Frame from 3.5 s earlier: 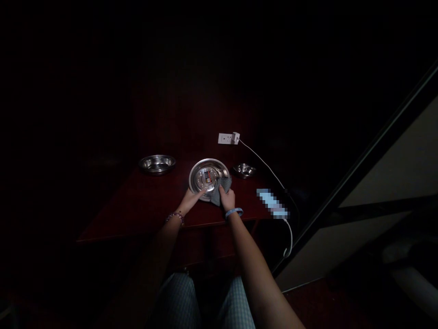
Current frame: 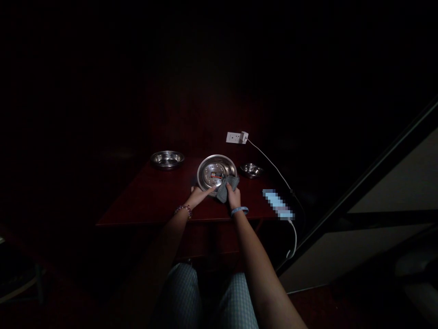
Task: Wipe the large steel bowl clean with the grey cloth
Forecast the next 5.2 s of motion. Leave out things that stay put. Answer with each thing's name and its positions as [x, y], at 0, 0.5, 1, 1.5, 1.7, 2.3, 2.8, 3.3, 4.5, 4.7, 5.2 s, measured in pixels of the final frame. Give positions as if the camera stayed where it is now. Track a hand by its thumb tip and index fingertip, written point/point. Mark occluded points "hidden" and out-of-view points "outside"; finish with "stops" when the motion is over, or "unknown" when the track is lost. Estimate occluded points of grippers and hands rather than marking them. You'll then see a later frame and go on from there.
left hand: [216, 187]/[212, 180] [212, 188]/[212, 182] [205, 177]/[207, 174] [211, 187]/[212, 182] [204, 183]/[205, 180] [199, 177]/[203, 177] [201, 178]/[203, 175] [210, 186]/[211, 181] [201, 180]/[200, 174] stops

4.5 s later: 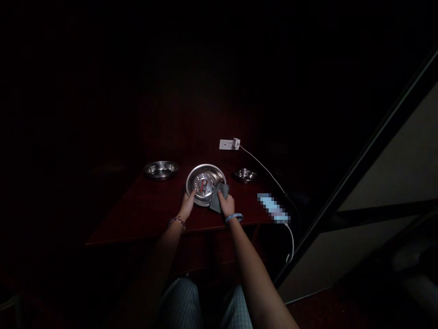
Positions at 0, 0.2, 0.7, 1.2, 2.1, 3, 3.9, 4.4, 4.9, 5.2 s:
grey cloth: [218, 196] [217, 198] [218, 197] [218, 197] [220, 194] [219, 188] [224, 188] [222, 192] [209, 194] [213, 186]
left hand: [195, 188]/[194, 182] [194, 187]/[195, 183] [196, 187]/[194, 181] [197, 188]/[195, 183] [196, 190]/[195, 185] [198, 190]/[197, 186] [198, 188]/[199, 186] [194, 185]/[198, 186] [193, 184]/[198, 188] [196, 184]/[202, 187]
right hand: [218, 190]/[215, 197] [217, 190]/[215, 198] [218, 190]/[216, 198] [218, 191]/[215, 197] [223, 188]/[223, 186] [222, 188]/[225, 178] [214, 194]/[215, 189] [208, 197]/[209, 196] [199, 205]/[196, 198] [201, 199]/[198, 190]

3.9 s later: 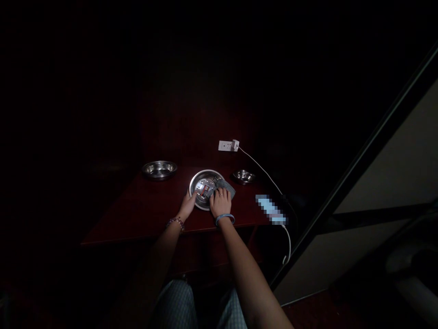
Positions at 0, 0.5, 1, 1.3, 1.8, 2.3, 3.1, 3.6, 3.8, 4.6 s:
grey cloth: [223, 188] [221, 193] [208, 194] [212, 187] [217, 191] [219, 199] [207, 203] [226, 199] [227, 198] [220, 199]
left hand: [196, 188]/[197, 186] [193, 185]/[196, 186] [192, 184]/[197, 188] [195, 184]/[200, 187] [198, 187]/[204, 190] [198, 188]/[203, 192] [199, 192]/[201, 193] [201, 192]/[202, 192] [201, 193]/[202, 192] [206, 195]/[201, 187]
right hand: [212, 194]/[213, 190] [206, 197]/[207, 197] [197, 205]/[195, 198] [200, 199]/[197, 190] [212, 196]/[212, 185] [206, 211]/[212, 201] [194, 217]/[198, 203] [216, 213]/[215, 202] [216, 208]/[217, 197] [206, 205]/[207, 198]

